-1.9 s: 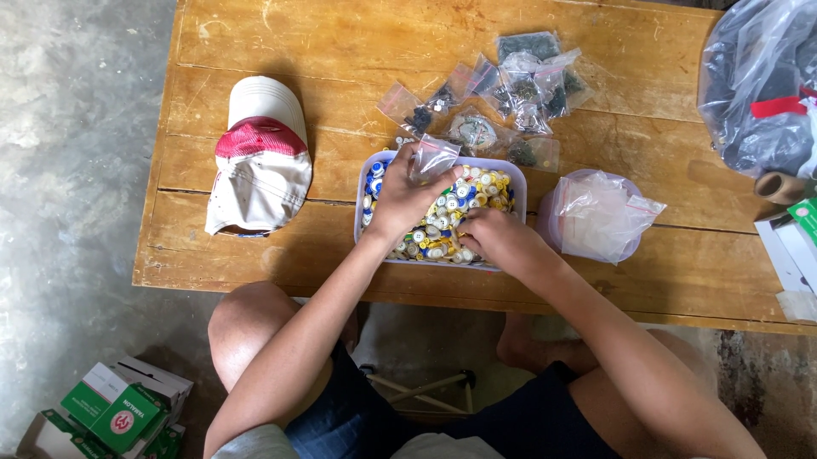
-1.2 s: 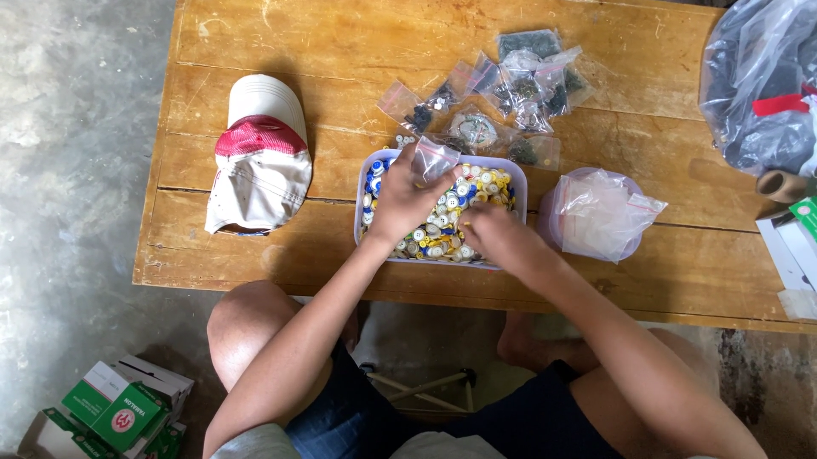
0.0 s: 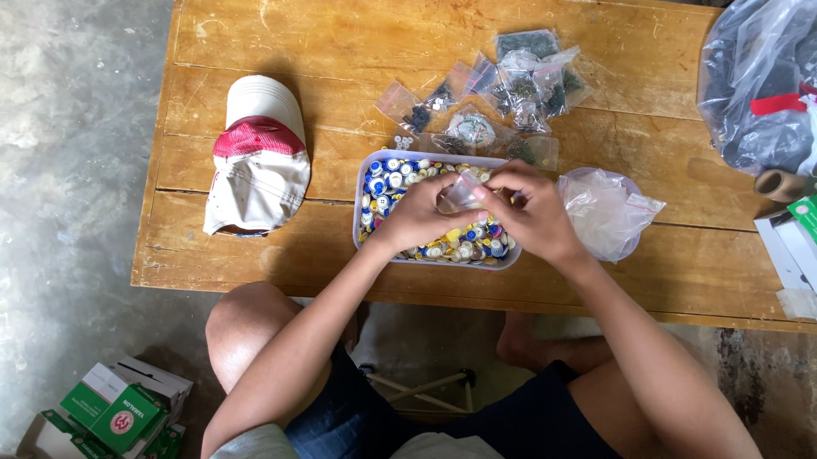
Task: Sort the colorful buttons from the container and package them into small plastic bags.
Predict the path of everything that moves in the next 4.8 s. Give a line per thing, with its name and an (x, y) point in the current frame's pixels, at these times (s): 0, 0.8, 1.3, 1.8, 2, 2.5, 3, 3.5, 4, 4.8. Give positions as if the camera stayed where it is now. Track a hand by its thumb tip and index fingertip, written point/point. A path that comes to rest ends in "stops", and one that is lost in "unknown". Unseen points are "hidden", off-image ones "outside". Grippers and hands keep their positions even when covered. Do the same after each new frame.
small clear zip bag with yellow buttons: (460, 194) (485, 166) (483, 167) (444, 156) (430, 151) (433, 158) (435, 160) (440, 168) stops
left hand: (489, 215)/(478, 190) (470, 175)/(465, 164) (462, 183)/(446, 129) (452, 181)/(447, 145) (452, 159)/(441, 140) (454, 160)/(446, 146) (457, 163)/(448, 148) (463, 165)/(453, 164) (458, 171)/(446, 167) (457, 180)/(441, 169)
right hand: (476, 186)/(475, 190) (511, 167)/(515, 172) (507, 171)/(509, 175) (484, 195)/(480, 187) (443, 246)/(433, 232) (457, 239)/(443, 227) (474, 227)/(462, 214) (471, 223)/(478, 218) (461, 234)/(459, 219) (458, 235)/(460, 233)

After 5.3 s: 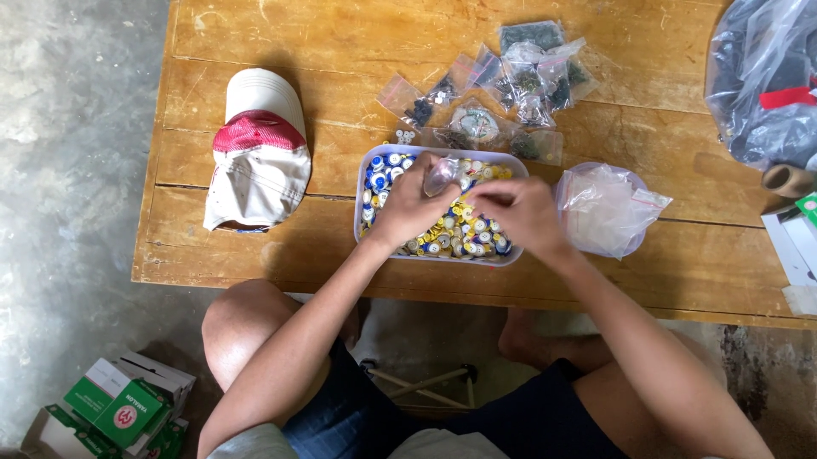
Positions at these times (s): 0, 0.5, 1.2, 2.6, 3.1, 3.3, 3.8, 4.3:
small clear zip bag with yellow buttons: (442, 176) (440, 174) (458, 197) (461, 202) (460, 201) (463, 205) stops
yellow button: (465, 198) (480, 190) (483, 188) (474, 200) (475, 205) (478, 199) (485, 193) (487, 196)
left hand: (461, 190)/(450, 177) (475, 185)/(473, 176) (466, 216)/(468, 186) (475, 224)/(472, 198) (486, 223)/(473, 205) (489, 224)/(475, 208) (506, 228)/(498, 188) (504, 227)/(499, 198)
right hand: (474, 203)/(468, 198) (480, 196)/(480, 185) (486, 197)/(484, 183) (479, 207)/(474, 203) (484, 208)/(473, 203) (479, 210)/(476, 195) (485, 200)/(484, 186) (479, 207)/(486, 195)

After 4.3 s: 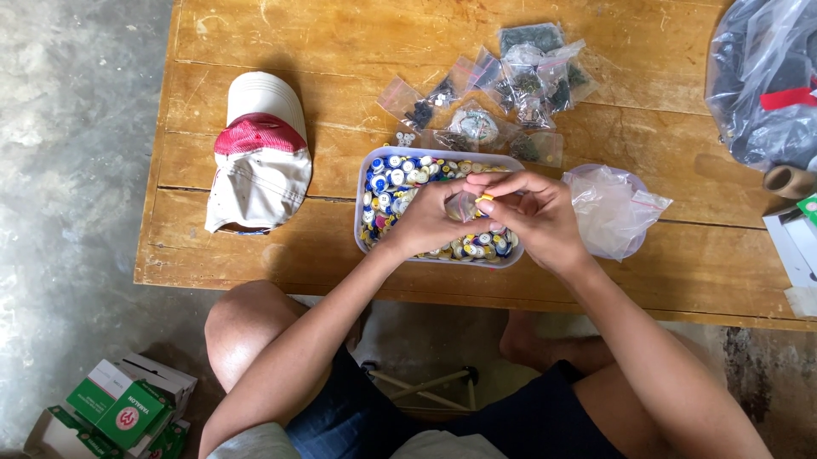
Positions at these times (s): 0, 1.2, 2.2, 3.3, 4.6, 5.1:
small clear zip bag with yellow buttons: (462, 208) (473, 221) (474, 209) (484, 179) (431, 155) (436, 152)
left hand: (501, 228)/(497, 200) (480, 212)/(488, 209) (478, 188)/(490, 191) (487, 209)/(481, 196) (415, 136)/(455, 154) (443, 153)/(453, 148)
right hand: (476, 208)/(483, 196) (486, 207)/(487, 203) (498, 193)/(498, 186) (521, 167)/(522, 163) (454, 239)/(452, 233) (450, 239)/(439, 232)

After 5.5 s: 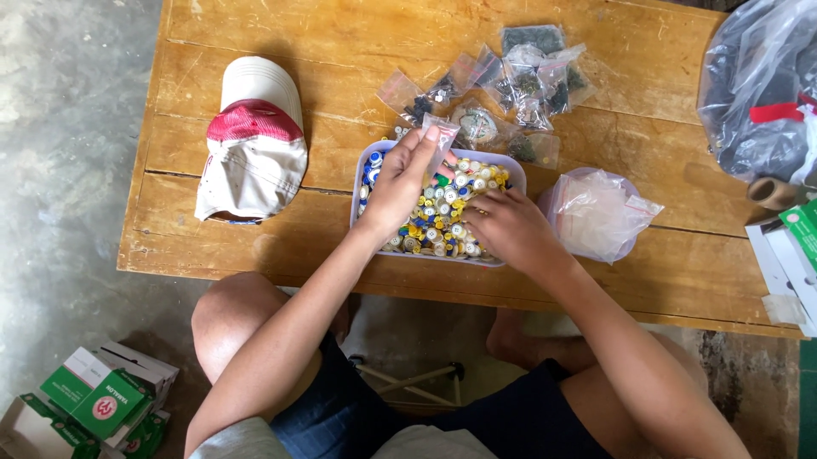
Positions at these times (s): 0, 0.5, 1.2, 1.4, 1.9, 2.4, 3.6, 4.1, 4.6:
small clear zip bag with yellow buttons: (438, 144) (442, 145) (440, 152) (441, 153) (441, 155) (445, 175) (444, 169) (446, 167) (449, 178)
left hand: (432, 132)/(451, 139) (440, 135)/(454, 141) (459, 148)/(456, 151) (460, 149)/(457, 151) (455, 146)/(457, 159) (465, 182)/(458, 178) (476, 195)/(469, 182) (474, 199)/(472, 180) (469, 202)/(477, 180)
right hand: (469, 224)/(468, 217) (462, 223)/(460, 216) (459, 212)/(457, 197) (459, 209)/(458, 202) (461, 210)/(456, 201) (477, 194)/(472, 184) (481, 205)/(481, 187) (488, 194)/(486, 184) (483, 195)/(481, 187)

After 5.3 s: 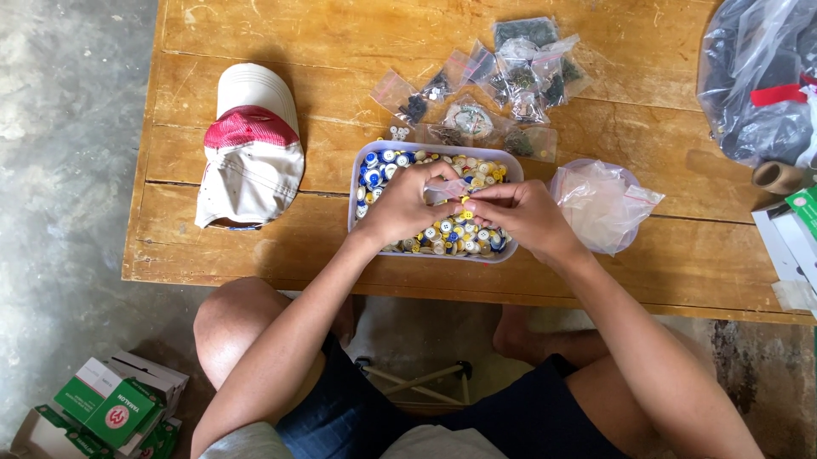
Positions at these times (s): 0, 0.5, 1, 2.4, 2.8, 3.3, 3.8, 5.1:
small clear zip bag with yellow buttons: (446, 190) (451, 180) (459, 195) (452, 191) (485, 171) (446, 139) (412, 144) (419, 149)
yellow button: (465, 200) (489, 168) (484, 173) (475, 183) hidden hidden hidden hidden
left hand: (460, 209)/(468, 188) (475, 180)/(475, 176) (481, 212)/(478, 186) (480, 213)/(472, 180) (471, 203)/(468, 177) (448, 171)/(446, 154) (414, 134)/(447, 126) (400, 124)/(440, 121)
right hand: (468, 210)/(466, 198) (492, 173)/(491, 164) (487, 179)/(489, 168) (474, 195)/(471, 198) (527, 149)/(516, 161) (523, 150)/(509, 156) (435, 227)/(421, 210) (482, 210)/(467, 196)

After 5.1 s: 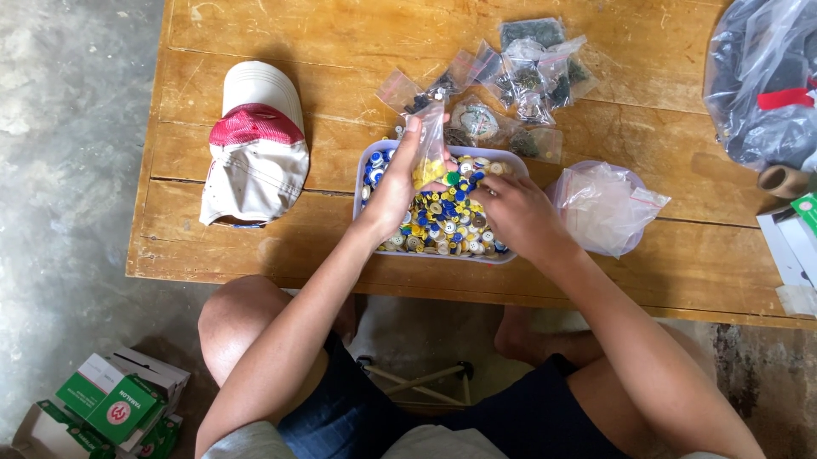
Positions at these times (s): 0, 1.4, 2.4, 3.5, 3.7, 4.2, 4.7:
small clear zip bag with yellow buttons: (429, 147) (436, 157) (444, 159) (453, 160) (452, 172) (466, 181) (469, 184)
left hand: (411, 122)/(450, 119) (417, 127)/(460, 149) (429, 128)/(463, 136) (465, 155)/(467, 143) (476, 185)/(465, 167) (489, 204)/(483, 168) (488, 213)/(481, 174)
right hand: (489, 209)/(475, 195) (481, 193)/(481, 189) (481, 206)/(477, 210) (475, 193)/(469, 184) (499, 176)/(495, 170) stops

